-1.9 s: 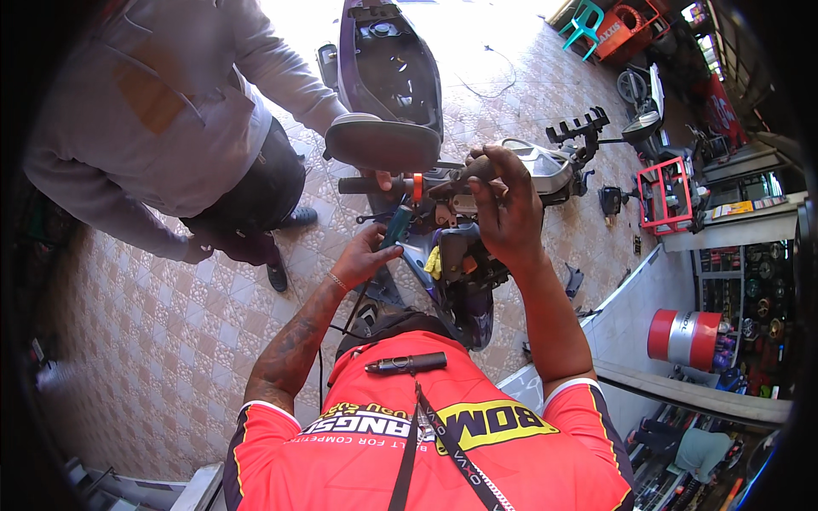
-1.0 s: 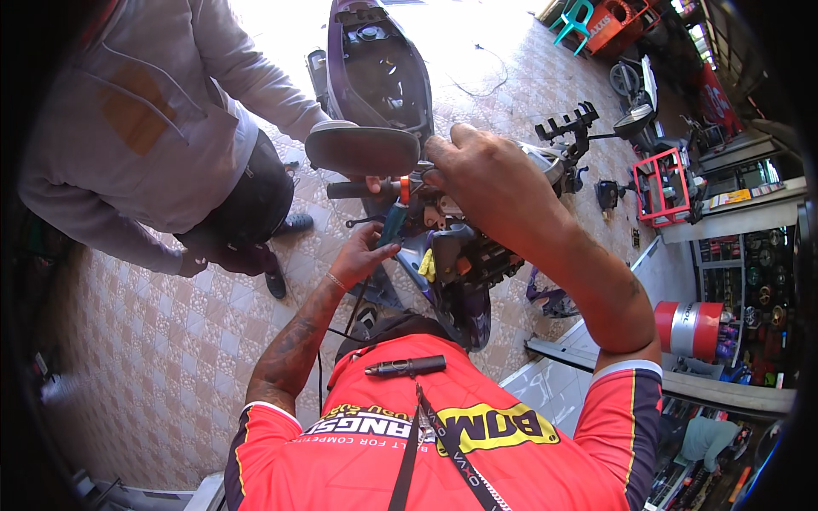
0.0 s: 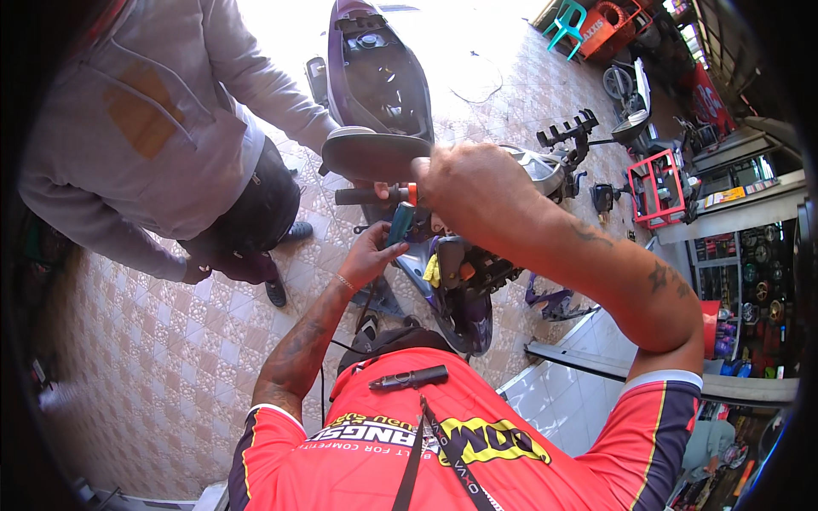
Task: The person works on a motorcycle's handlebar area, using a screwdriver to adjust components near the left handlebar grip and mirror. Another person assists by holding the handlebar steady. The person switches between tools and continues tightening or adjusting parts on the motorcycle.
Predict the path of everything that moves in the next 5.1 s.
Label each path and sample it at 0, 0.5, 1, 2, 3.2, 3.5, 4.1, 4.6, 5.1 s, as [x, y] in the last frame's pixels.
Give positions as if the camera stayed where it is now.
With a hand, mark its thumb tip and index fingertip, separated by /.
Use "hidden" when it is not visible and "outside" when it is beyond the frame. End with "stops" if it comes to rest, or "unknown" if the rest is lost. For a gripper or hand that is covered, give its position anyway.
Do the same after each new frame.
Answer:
teal-handled screwdriver: [399, 226] [403, 215] [408, 214] [416, 207] [418, 202] [417, 196] [417, 194] stops
left hand: [406, 245]/[402, 234] [415, 233]/[415, 224] [421, 230]/[415, 212] [433, 224]/[429, 208] [435, 218]/[431, 216] [434, 214]/[432, 218] [435, 209]/[435, 208] [438, 203]/[436, 206] [437, 200]/[433, 204]
right hand: [446, 189]/[443, 175] [478, 192]/[473, 174] [472, 178]/[461, 149] [466, 162]/[477, 150] [482, 154]/[475, 139] [479, 153]/[474, 138] [473, 161]/[481, 149] [480, 152]/[485, 142] [473, 151]/[483, 141]

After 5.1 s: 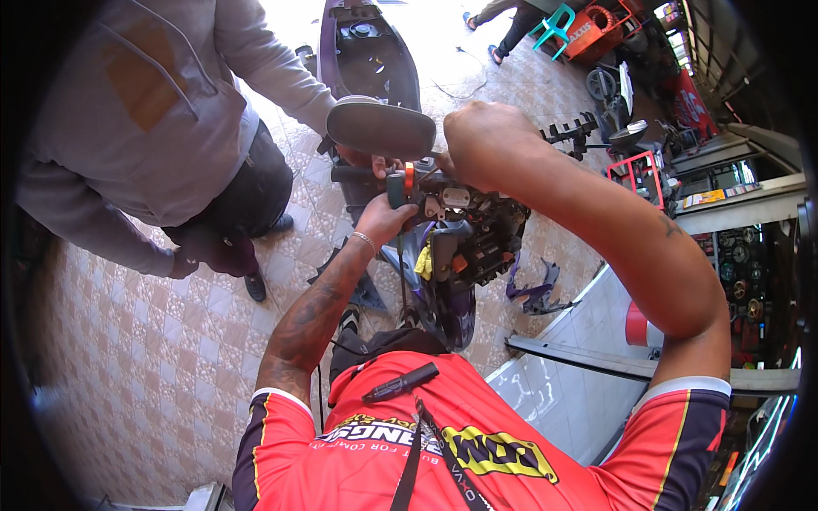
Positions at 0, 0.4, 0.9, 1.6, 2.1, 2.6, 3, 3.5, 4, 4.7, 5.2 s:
teal-handled screwdriver: [396, 193] [397, 192] [398, 191] [388, 207] [338, 247] [324, 258] [318, 277] [311, 277] [316, 272] [318, 275] [313, 279]
black-handled screwdriver: [440, 158] [436, 159] [438, 157] [423, 266] [381, 255] [356, 262] [351, 280] [343, 277] [351, 276] [353, 282] [346, 283]
left hand: [414, 204]/[410, 208] [417, 206]/[413, 212] [418, 206]/[412, 209] [410, 216]/[406, 211] [364, 251]/[373, 237] [347, 261]/[351, 250] [340, 276]/[344, 266] [333, 273]/[335, 264] [339, 271]/[341, 262] [342, 276]/[343, 265] [336, 279]/[337, 270]
right hand: [456, 162]/[467, 151] [468, 161]/[459, 150] [446, 157]/[463, 142] [423, 279]/[423, 258] [378, 265]/[386, 248] [410, 222]/[405, 219] [412, 195]/[407, 187] [406, 196]/[402, 188] [407, 193]/[400, 188] [433, 213]/[430, 209] [459, 207]/[458, 203]

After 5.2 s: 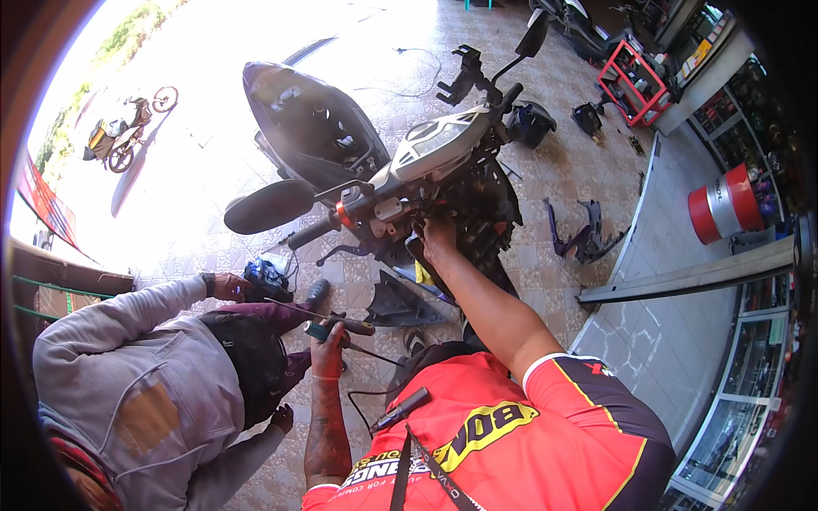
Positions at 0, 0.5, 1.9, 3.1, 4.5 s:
teal-handled screwdriver: [321, 332] [325, 330] [314, 345] [308, 344] [339, 351]
black-handled screwdriver: [351, 324] [357, 322] [343, 333] [339, 332] [353, 342]
left hand: [340, 325]/[340, 316] [345, 323]/[347, 313] [331, 335]/[332, 326] [326, 333]/[327, 326] [357, 347]/[355, 337]
right hand: [428, 209]/[424, 206] [418, 207]/[420, 201] [376, 215]/[366, 214] [375, 221]/[361, 221] [358, 365]/[348, 333]

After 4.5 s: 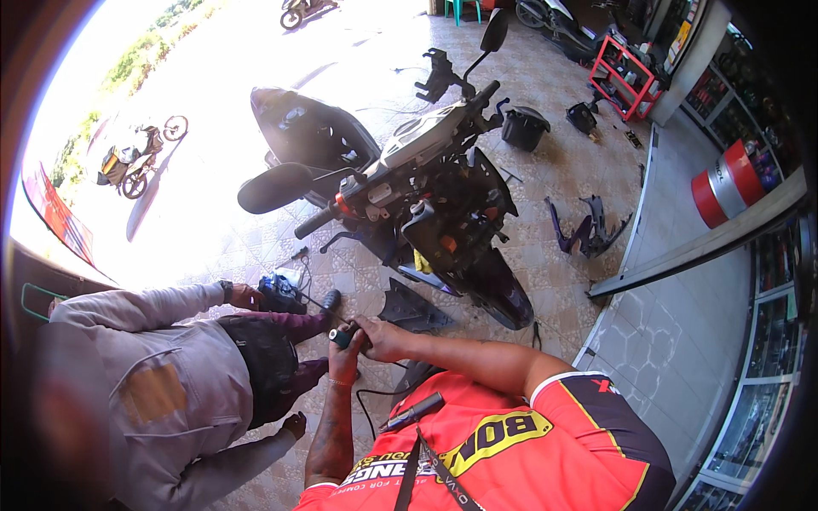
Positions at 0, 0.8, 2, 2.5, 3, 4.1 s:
teal-handled screwdriver: [343, 337] [526, 363] outside hidden hidden hidden
black-handled screwdriver: [357, 328] [541, 370] hidden hidden hidden hidden
left hand: [360, 332]/[358, 323] [537, 375]/[534, 363] [510, 423]/[523, 413] [540, 459]/[534, 427] [545, 461]/[534, 428] [521, 370]/[494, 357]
right hand: [361, 351]/[352, 320] [534, 385]/[538, 354] outside outside outside [614, 382]/[612, 382]

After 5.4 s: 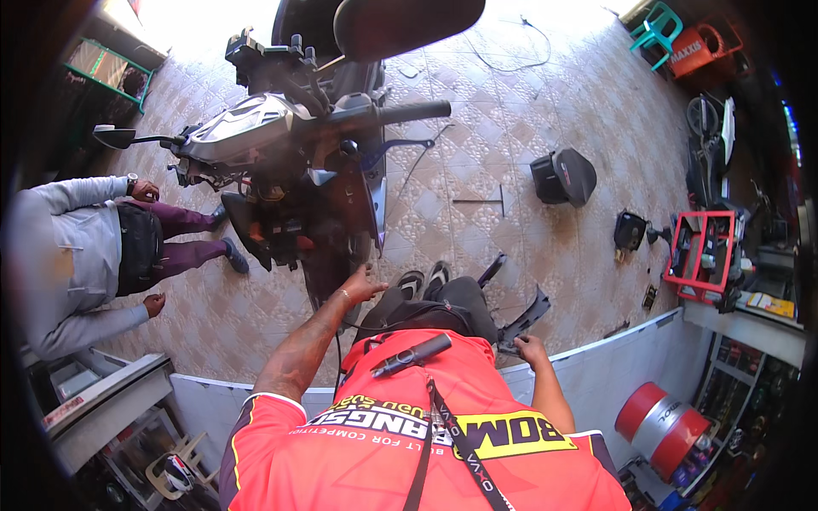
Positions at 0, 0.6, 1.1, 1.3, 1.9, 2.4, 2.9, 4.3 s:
left hand: [389, 286]/[368, 267] [403, 262]/[375, 265] [414, 259]/[393, 266] [413, 264]/[396, 271] [458, 201]/[438, 222] [488, 191]/[473, 216] [491, 203]/[483, 226] [502, 101]/[495, 127]
right hand: [514, 338]/[516, 339] [543, 194]/[544, 198] [515, 166]/[519, 168] [510, 161]/[514, 163] [498, 75]/[500, 79] [476, 78]/[478, 81] [429, 96]/[428, 96] [463, 30]/[466, 32]

